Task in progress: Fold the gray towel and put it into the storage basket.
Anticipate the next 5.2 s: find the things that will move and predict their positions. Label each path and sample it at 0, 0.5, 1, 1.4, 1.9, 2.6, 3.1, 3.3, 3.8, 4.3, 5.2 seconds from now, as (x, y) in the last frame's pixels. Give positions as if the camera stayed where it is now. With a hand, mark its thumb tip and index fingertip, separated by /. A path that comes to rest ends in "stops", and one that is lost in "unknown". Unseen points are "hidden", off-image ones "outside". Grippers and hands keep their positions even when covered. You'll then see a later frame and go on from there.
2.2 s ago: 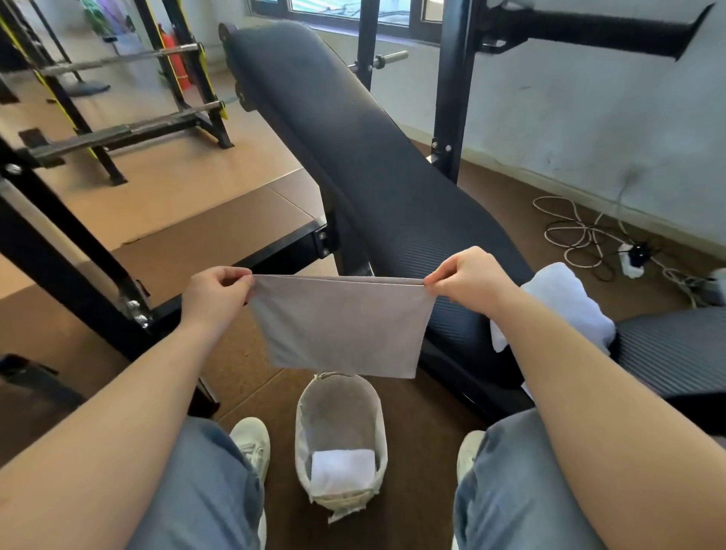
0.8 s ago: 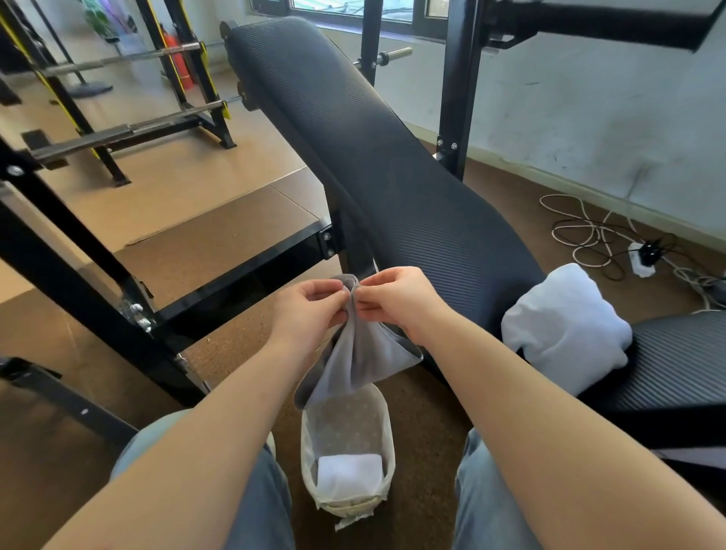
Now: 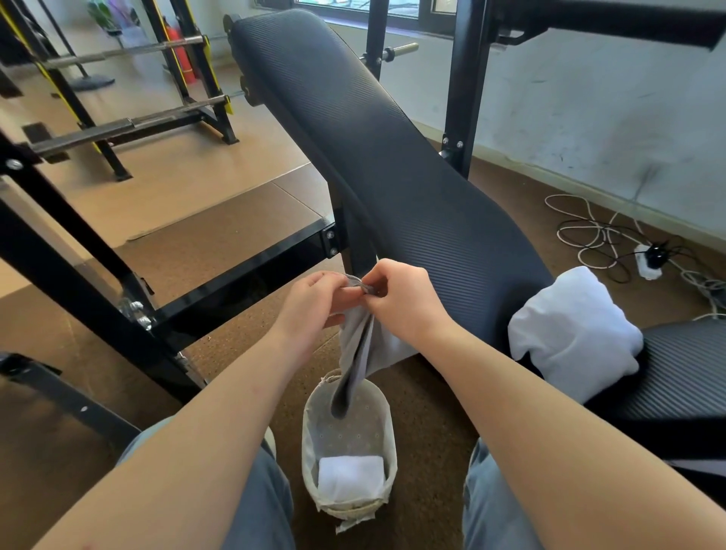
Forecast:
light gray towel: (363, 346) (380, 351) (371, 357) (356, 370) (359, 360) (370, 361) (373, 368) (379, 364) (367, 361) (362, 338) (366, 316)
left hand: (342, 275)/(352, 279) (346, 315)/(337, 310) (316, 321)/(322, 326) (320, 322)/(321, 323) (310, 326)/(318, 323) (310, 334)/(329, 335) (313, 335)/(336, 337) (325, 342)/(329, 351) (334, 341)/(330, 342) (325, 295)/(331, 294) (315, 288)/(338, 289)
right hand: (366, 292)/(363, 284) (378, 293)/(368, 285) (392, 310)/(377, 303) (366, 328)/(354, 320) (392, 325)/(376, 318) (397, 318)/(381, 310) (404, 320)/(386, 308) (411, 316)/(389, 304) (416, 319)/(395, 314) (409, 294)/(402, 296) (417, 282)/(388, 276)

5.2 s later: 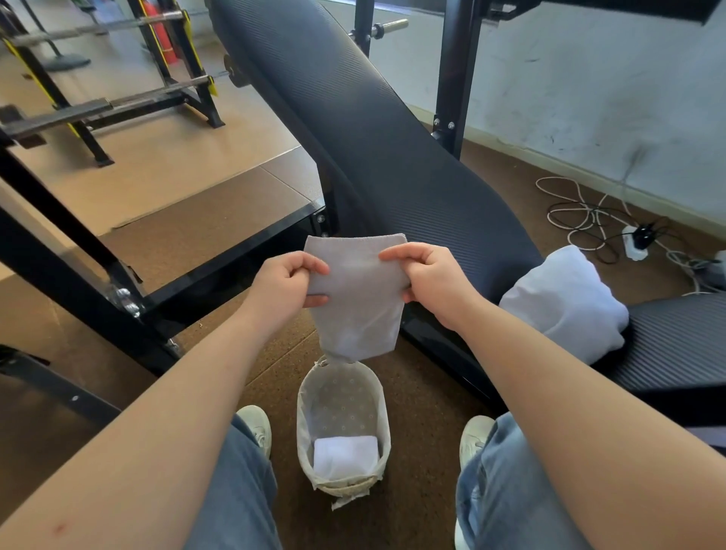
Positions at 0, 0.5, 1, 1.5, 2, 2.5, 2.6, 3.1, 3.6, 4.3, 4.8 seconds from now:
light gray towel: (357, 297) (357, 325) (355, 309) (345, 297) (352, 299) (356, 297) (355, 296) (350, 288) (352, 282) (363, 282) (361, 283)
left hand: (306, 270)/(329, 271) (325, 296)/(334, 270) (327, 276)/(324, 271) (303, 248)/(310, 247) (332, 287)/(332, 249) (328, 285)/(324, 257) (327, 282)/(319, 259) (308, 248)/(298, 233) (316, 259)/(328, 245) (347, 328)/(344, 251) (342, 271)/(327, 229)
right hand: (409, 262)/(379, 256) (398, 290)/(373, 272) (393, 276)/(389, 276) (376, 271)/(367, 258) (375, 296)/(373, 257) (386, 286)/(384, 258) (385, 279)/(382, 259) (386, 254)/(391, 239) (383, 261)/(371, 240) (378, 286)/(382, 232) (376, 281)/(379, 224)

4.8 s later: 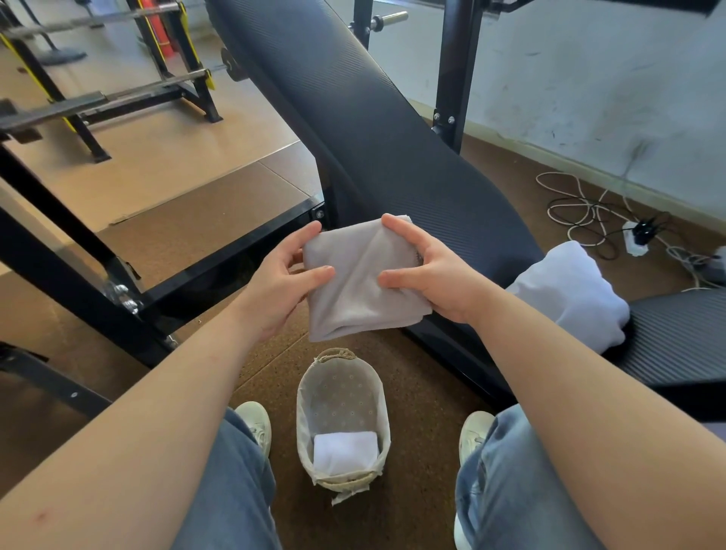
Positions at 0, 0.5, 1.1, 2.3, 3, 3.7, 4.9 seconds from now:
light gray towel: (361, 278) (354, 275) (353, 256) (351, 327) (345, 390) (338, 410) (339, 411)
left hand: (341, 266)/(326, 224) (342, 292)/(337, 240) (331, 258)/(311, 238) (335, 317)/(320, 304) (328, 387)/(333, 374) (322, 415)/(322, 395) (341, 429)/(327, 396)
right hand: (376, 276)/(379, 218) (379, 282)/(378, 234) (391, 258)/(390, 235) (365, 322)/(367, 313) (360, 390)/(351, 375) (353, 415)/(342, 398) (359, 430)/(341, 396)

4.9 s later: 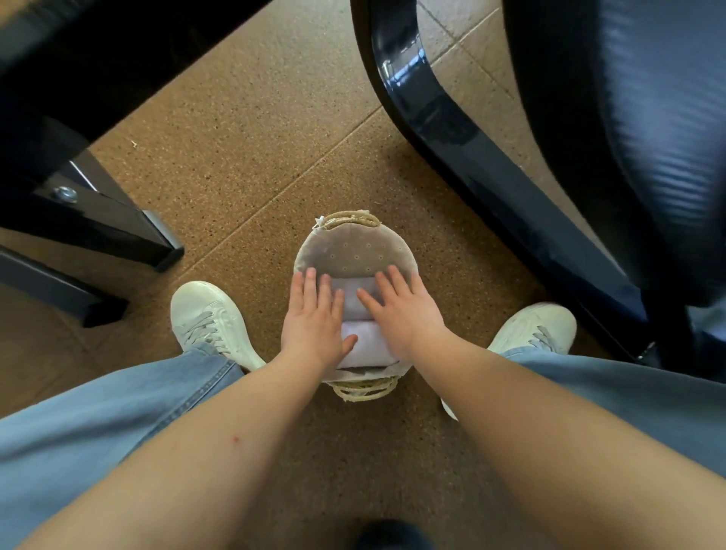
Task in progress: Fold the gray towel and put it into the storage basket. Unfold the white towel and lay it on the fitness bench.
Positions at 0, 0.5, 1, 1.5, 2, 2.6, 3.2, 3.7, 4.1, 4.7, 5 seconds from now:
light gray towel: (354, 297) (376, 309) stops
left hand: (357, 325)/(337, 277) (362, 324)/(341, 256) (521, 339)/(543, 203) outside outside outside outside outside unknown
right hand: (382, 327)/(358, 281) (411, 314)/(399, 243) (611, 306)/(675, 141) outside outside outside outside outside outside outside outside

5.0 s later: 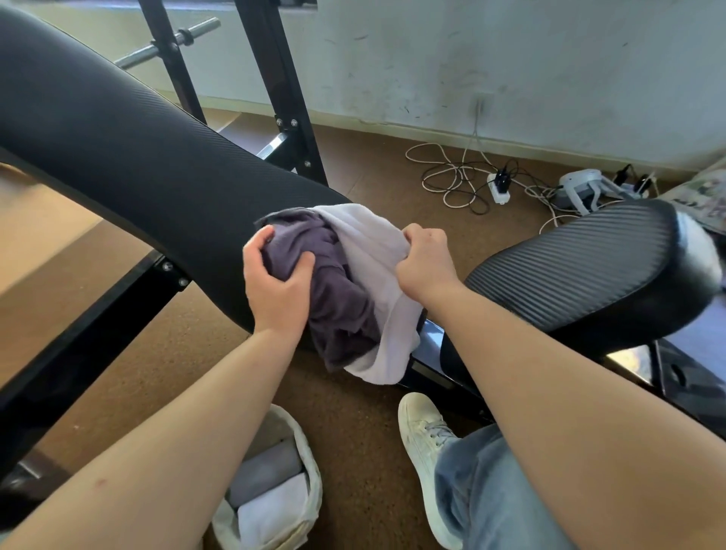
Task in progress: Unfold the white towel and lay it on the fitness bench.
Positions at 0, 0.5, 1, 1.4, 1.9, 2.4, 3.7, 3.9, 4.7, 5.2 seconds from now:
white towel: (380, 289) (391, 357) (344, 249) (326, 251) (356, 250) (349, 264) (302, 272) (287, 283) (258, 235) (270, 240)
dark purple towel: (323, 286) (348, 289) (362, 298) (395, 272) (429, 255) (419, 272) (353, 261) (328, 264) (376, 265) (382, 236)
left hand: (309, 251)/(273, 228) (318, 263)/(294, 234) (357, 322)/(325, 244) (361, 304)/(324, 243) (369, 287)/(389, 245) (303, 276)/(301, 268) (297, 249)/(307, 225) (318, 233)/(317, 231) (327, 301)/(314, 245) (329, 300)/(328, 253)
right hand: (410, 261)/(400, 245) (336, 283)/(348, 240) (369, 342)/(344, 279) (418, 259)/(414, 232) (415, 263)/(440, 260) (432, 267)/(431, 259) (361, 249)/(373, 214) (329, 251)/(342, 215) (382, 274)/(379, 242) (388, 244)/(405, 217)

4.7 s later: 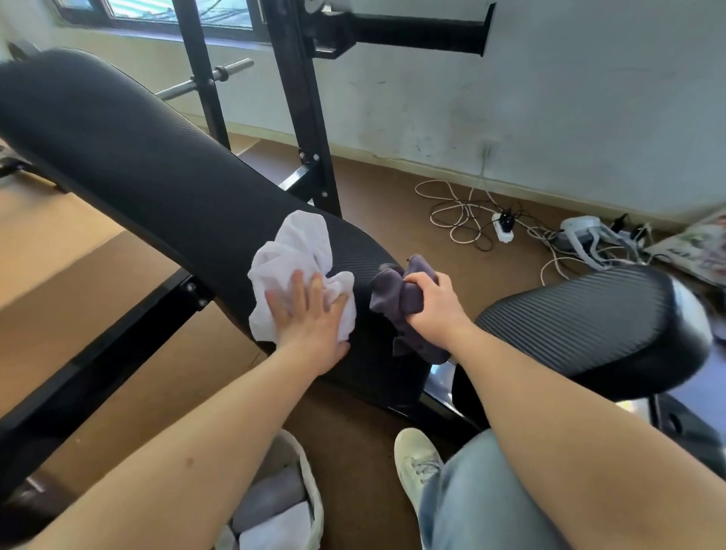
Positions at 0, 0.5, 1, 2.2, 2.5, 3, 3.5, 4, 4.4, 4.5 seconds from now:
white towel: (297, 272) (303, 276) (306, 276) (299, 346) (255, 337) (229, 330) (168, 381) (146, 358) (89, 374) (121, 358)
dark purple towel: (403, 306) (412, 282) (420, 337) (422, 363) stops
left hand: (351, 334)/(342, 282) (351, 333)/(353, 289) (353, 330)/(354, 292) (306, 304)/(276, 324) (190, 240)/(174, 283) (53, 250)/(45, 270) outside outside outside outside
right hand: (403, 312)/(402, 282) (413, 287)/(427, 262) (435, 348)/(429, 317) (326, 317)/(342, 317) (331, 300)/(337, 295) (276, 295)/(309, 286) (297, 245)/(306, 252) (281, 255)/(295, 259) (279, 277)/(287, 286) (292, 276)/(296, 282)

